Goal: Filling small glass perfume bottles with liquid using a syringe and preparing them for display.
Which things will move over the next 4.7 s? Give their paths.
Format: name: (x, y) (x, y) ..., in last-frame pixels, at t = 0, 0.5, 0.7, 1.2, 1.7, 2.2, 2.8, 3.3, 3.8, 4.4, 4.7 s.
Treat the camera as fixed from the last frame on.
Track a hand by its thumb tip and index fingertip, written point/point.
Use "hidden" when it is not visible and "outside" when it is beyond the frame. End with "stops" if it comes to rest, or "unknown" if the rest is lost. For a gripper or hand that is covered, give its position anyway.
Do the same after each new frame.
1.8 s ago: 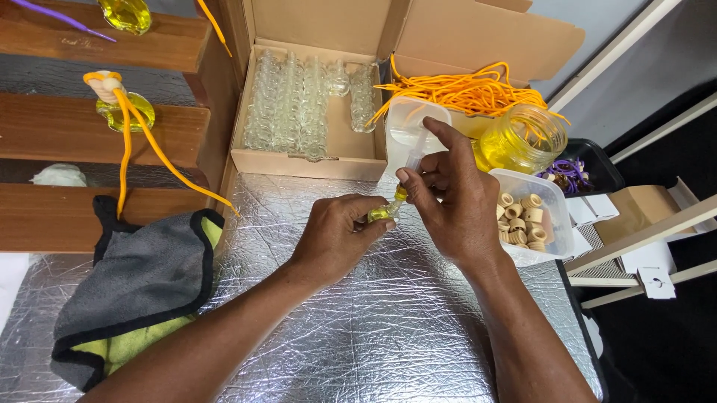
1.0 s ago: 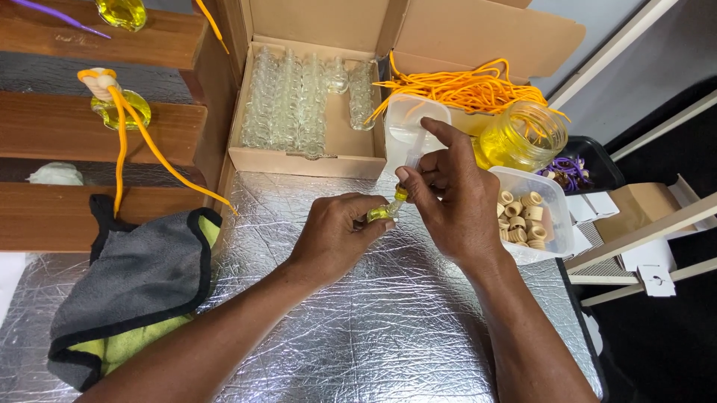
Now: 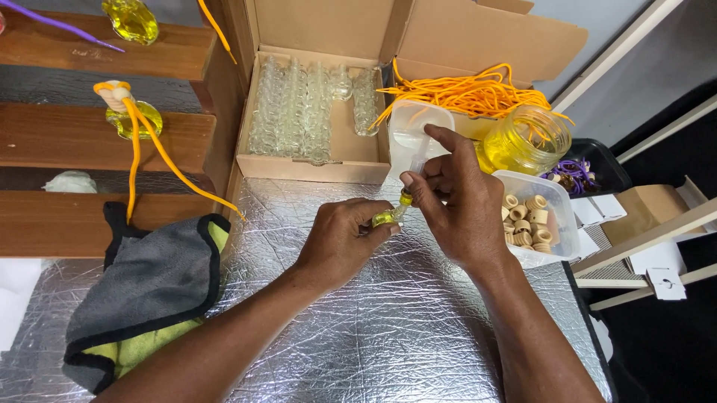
small glass perfume bottle: (384, 218) (384, 219) (382, 219) (382, 218) (382, 217) (383, 216) (384, 217) (380, 217) (373, 216) (458, 225) hidden
clear plastic syringe: (416, 174) (415, 175) (414, 174) (413, 175) (413, 177) (413, 176) (414, 178) (430, 172) (516, 126) (634, 108) (592, 101)
left hand: (386, 225)/(396, 215) (386, 225)/(398, 215) (386, 225)/(398, 215) (386, 225)/(397, 214) (386, 227)/(396, 214) (385, 229)/(395, 214) (385, 228)/(395, 212) (384, 230)/(387, 212) (383, 235)/(376, 194) (494, 294)/(503, 292) (523, 236)/(530, 215)
right hand: (413, 176)/(433, 130) (417, 175)/(436, 131) (415, 175)/(433, 131) (415, 175)/(435, 131) (412, 176)/(432, 135) (413, 175)/(435, 133) (412, 178)/(424, 150) (432, 169)/(461, 126) (510, 121)/(551, 90) (609, 117)/(639, 106) (576, 105)/(603, 92)

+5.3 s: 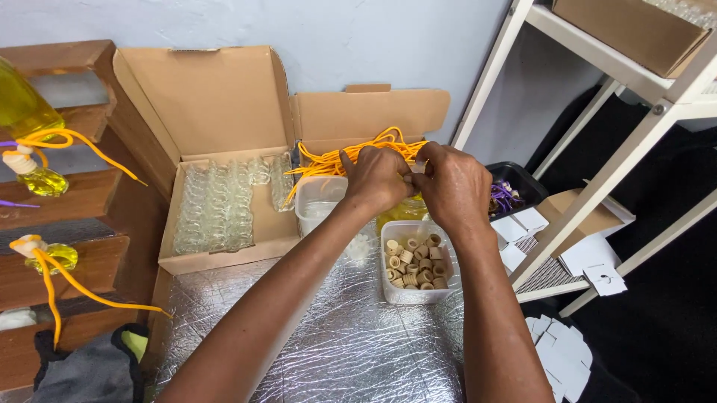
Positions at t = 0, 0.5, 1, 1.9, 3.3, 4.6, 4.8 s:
clear plastic syringe: hidden hidden hidden (414, 166) hidden (436, 162) (441, 164)
left hand: (410, 184)/(411, 175) (407, 179)/(408, 183) (401, 177)/(401, 177) (411, 178)/(406, 181) (403, 181)/(407, 188) (311, 250)/(309, 230) (310, 304)/(290, 265)
right hand: (414, 179)/(418, 161) (421, 174)/(423, 168) (424, 172)/(423, 168) (417, 169)/(422, 151) (421, 170)/(422, 168) (429, 157)/(443, 135) (436, 159)/(448, 143)

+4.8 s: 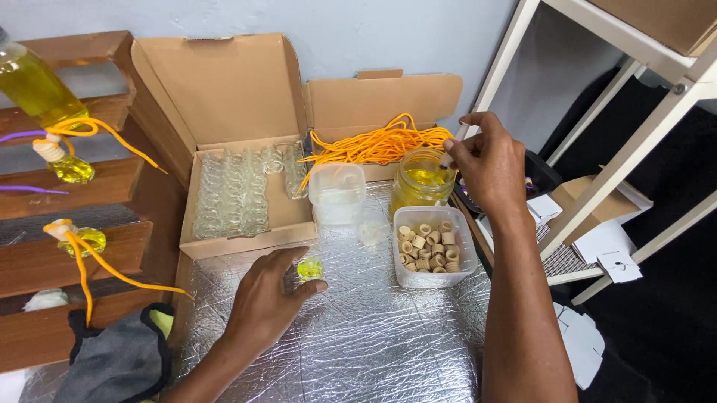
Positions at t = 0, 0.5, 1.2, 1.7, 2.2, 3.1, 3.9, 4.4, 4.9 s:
clear plastic syringe: (454, 148) (435, 138) (324, 221) (316, 230) (313, 230) (308, 233) stops
left hand: (325, 286)/(305, 249) (312, 282)/(307, 264) (303, 275)/(306, 263) (317, 277)/(313, 257) stops
right hand: (449, 143)/(461, 127) (443, 124)/(453, 100) (318, 225)/(333, 179) (309, 234)/(324, 189) (307, 235)/(321, 191) (304, 241)/(312, 200) stops

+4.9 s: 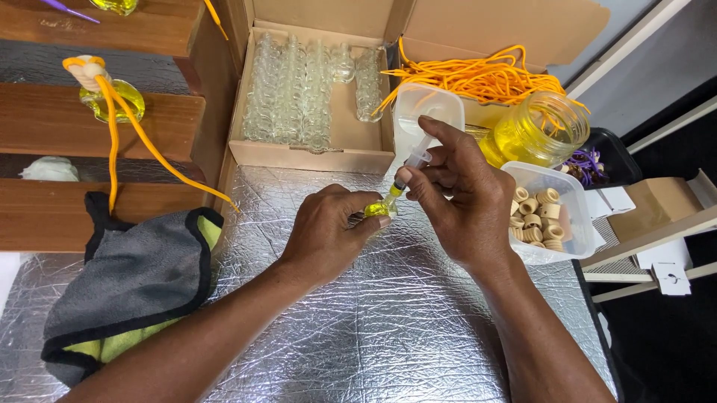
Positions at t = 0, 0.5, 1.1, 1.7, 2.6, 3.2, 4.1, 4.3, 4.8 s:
small glass perfume bottle: (378, 208) (378, 208) (379, 209) (380, 209) (377, 205) (370, 207) (374, 210) (374, 203) (362, 183)
clear plastic syringe: (411, 167) (410, 168) (410, 171) (411, 171) (429, 160) (425, 163) (400, 182) (410, 175) (388, 220)
left hand: (387, 220)/(387, 200) (388, 219)/(386, 197) (387, 221)/(387, 197) (388, 221)/(388, 198) (385, 219)/(380, 194) (378, 225)/(373, 185) (374, 226)/(377, 205) (375, 220)/(376, 200) (365, 193)/(364, 174)
right hand: (403, 172)/(425, 126) (405, 170)/(422, 128) (404, 173)/(419, 136) (405, 172)/(419, 137) (419, 166)/(448, 124) (416, 166)/(437, 127) (399, 182)/(404, 139) (409, 174)/(419, 130) (386, 199)/(386, 168)

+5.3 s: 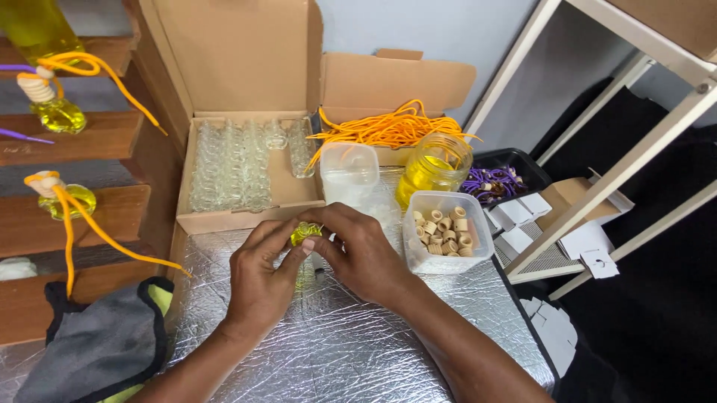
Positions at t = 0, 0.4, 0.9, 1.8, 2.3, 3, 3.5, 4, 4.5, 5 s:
small glass perfume bottle: (305, 234) (313, 229) (299, 246) (272, 292) (286, 261) (297, 257) (298, 264) stops
gray and green cloth: (99, 340) (99, 340) (56, 358) (195, 374) (90, 385) stops
left hand: (304, 244)/(305, 213) (236, 344)/(215, 278) (103, 373)/(78, 361) (156, 368)/(158, 352) (294, 277)/(286, 230) (296, 270)/(303, 249) (297, 279)/(305, 260) stops
right hand: (306, 234)/(299, 212) (315, 236)/(313, 220) (303, 252)/(296, 231) (278, 294)/(272, 255) (305, 261)/(297, 230) (376, 212)/(366, 214) (382, 219)/(373, 216) (368, 221)/(364, 213) (360, 219)/(357, 213) (348, 209)/(347, 206)

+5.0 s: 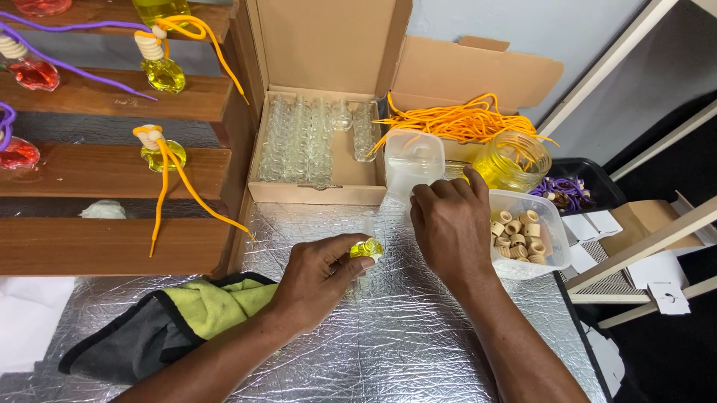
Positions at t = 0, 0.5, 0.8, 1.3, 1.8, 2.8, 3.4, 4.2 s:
small glass perfume bottle: (365, 250) (352, 239) (352, 241) (352, 242) (350, 244) (357, 251) (366, 233) (314, 335)
gray and green cloth: (168, 326) (168, 326) (168, 326) (168, 326) (168, 326) (168, 326) (168, 326) (265, 302)
left hand: (364, 260)/(370, 244) (355, 246)/(359, 239) (354, 248)/(359, 240) (354, 251)/(357, 240) (348, 246)/(355, 248) (358, 241)/(370, 224) (334, 263)/(328, 233) (248, 271)/(257, 254)
right hand: (415, 200)/(415, 197) (371, 228)/(361, 223) (374, 229)/(360, 223) (371, 232)/(361, 230) (359, 255)/(354, 228) (360, 261)/(362, 237) (360, 247)/(379, 210) (317, 349)/(311, 297)

